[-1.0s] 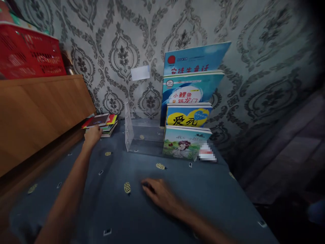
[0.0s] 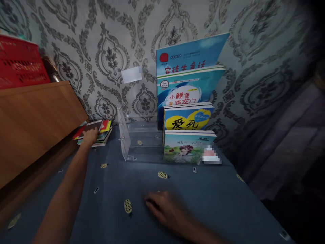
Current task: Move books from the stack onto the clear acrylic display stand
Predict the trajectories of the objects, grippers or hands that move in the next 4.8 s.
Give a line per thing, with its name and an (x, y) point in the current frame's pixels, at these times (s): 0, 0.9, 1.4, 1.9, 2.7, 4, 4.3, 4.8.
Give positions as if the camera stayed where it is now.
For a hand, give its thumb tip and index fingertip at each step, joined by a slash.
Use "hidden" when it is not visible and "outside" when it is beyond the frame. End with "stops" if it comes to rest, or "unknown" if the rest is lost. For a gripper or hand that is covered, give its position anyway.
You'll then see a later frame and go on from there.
dark blue Charlie IX book with brown back cover: (91, 127) (94, 151) (100, 183) (110, 188) (148, 209) (177, 217) (179, 216) (201, 212)
left hand: (98, 133)/(98, 131) (99, 164)/(104, 153) (107, 165)/(107, 163) (105, 169)/(100, 169) (126, 187)/(125, 179) (146, 198)/(146, 187) (147, 198)/(148, 186) (166, 194)/(167, 183)
right hand: (147, 203)/(143, 205) (146, 203)/(142, 206) (146, 204)/(142, 206) (148, 202)/(142, 202) outside/(138, 209) (193, 209)/(185, 186) (193, 207)/(185, 187) (210, 191)/(202, 184)

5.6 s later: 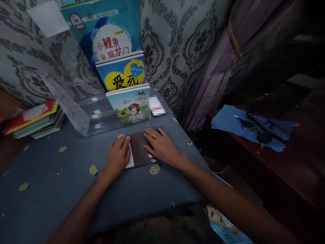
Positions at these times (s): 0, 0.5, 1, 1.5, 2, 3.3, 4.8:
dark blue Charlie IX book with brown back cover: (145, 147) (143, 148) (144, 148) (125, 157) (123, 156) (125, 157) (136, 147)
left hand: (128, 146)/(131, 138) (128, 145)/(132, 137) (135, 163)/(139, 149) (131, 143)/(129, 139) (141, 143)/(136, 142) (118, 147)/(116, 142) (148, 163)/(146, 156)
right hand: (144, 145)/(142, 135) (151, 140)/(149, 131) (151, 141)/(150, 134) (133, 179)/(129, 177) (149, 121)/(147, 124) (142, 137)/(141, 137) (153, 139)/(146, 137)

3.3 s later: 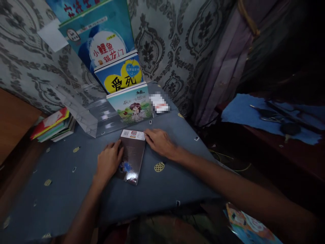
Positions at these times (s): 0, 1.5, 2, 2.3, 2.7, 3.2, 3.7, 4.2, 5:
dark blue Charlie IX book with brown back cover: (130, 155) (139, 146) (138, 146) (139, 146) (139, 146) (138, 146) (139, 147) (140, 147) (140, 151)
left hand: (122, 146)/(121, 141) (152, 161)/(150, 154) (152, 161)/(150, 154) (151, 161)/(150, 154) (150, 160)/(150, 154) (143, 155)/(143, 151) (127, 136)/(130, 131) (123, 140)/(128, 133) (127, 161)/(139, 156)
right hand: (145, 135)/(144, 136) (156, 136)/(148, 135) (167, 145)/(159, 145) (166, 146)/(158, 146) (168, 147)/(158, 146) (160, 155)/(158, 158) (143, 144)/(139, 142) (134, 135)/(130, 129) (136, 139)/(131, 133)

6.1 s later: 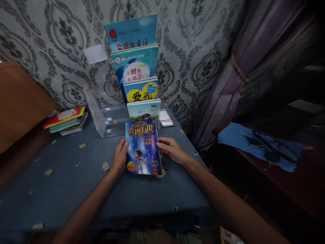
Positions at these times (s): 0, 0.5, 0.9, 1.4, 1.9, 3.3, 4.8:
dark blue Charlie IX book with brown back cover: (143, 148) (148, 155) (148, 154) (149, 155) (149, 155) (149, 155) (143, 142)
right hand: (155, 145)/(154, 146) (154, 146)/(160, 150) (156, 143)/(161, 148) (138, 151)/(133, 143) (151, 139)/(146, 136) (150, 142)/(148, 136) (155, 136)/(151, 134)

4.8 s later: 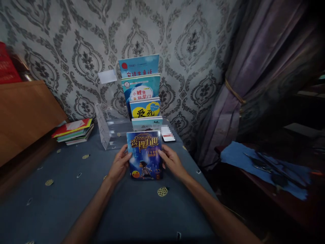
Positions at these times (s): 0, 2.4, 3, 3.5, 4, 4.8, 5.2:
dark blue Charlie IX book with brown back cover: (145, 156) (147, 121) (147, 121) (147, 121) (141, 119) (143, 120) (146, 120)
left hand: (134, 151)/(133, 144) (137, 127)/(136, 123) (137, 127)/(137, 123) (137, 127)/(136, 124) (137, 126)/(133, 121) (135, 126)/(133, 121) (136, 125)/(134, 124)
right hand: (157, 150)/(153, 149) (158, 121)/(157, 113) (158, 122)/(159, 114) (158, 121)/(159, 115) (155, 123)/(155, 117) (157, 122)/(156, 115) (158, 121)/(157, 113)

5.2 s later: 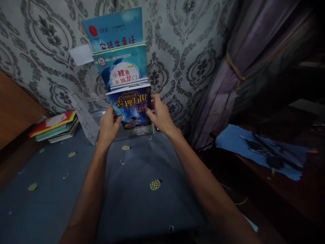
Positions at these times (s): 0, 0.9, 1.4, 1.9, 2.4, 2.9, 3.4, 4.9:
dark blue Charlie IX book with brown back cover: (132, 108) (135, 109) (136, 112) (137, 116) (137, 120) stops
left hand: (121, 117)/(118, 115) (122, 117)/(121, 115) (123, 119)/(123, 116) (124, 122)/(123, 118) (125, 125)/(124, 119) (125, 126)/(123, 120) (126, 127)/(123, 121) (123, 122)/(119, 115)
right hand: (147, 108)/(145, 98) (147, 108)/(148, 102) (146, 111)/(148, 106) (150, 115)/(147, 109) (151, 118)/(148, 112) (150, 119)/(149, 115) (150, 119)/(149, 115) (149, 116)/(149, 112)

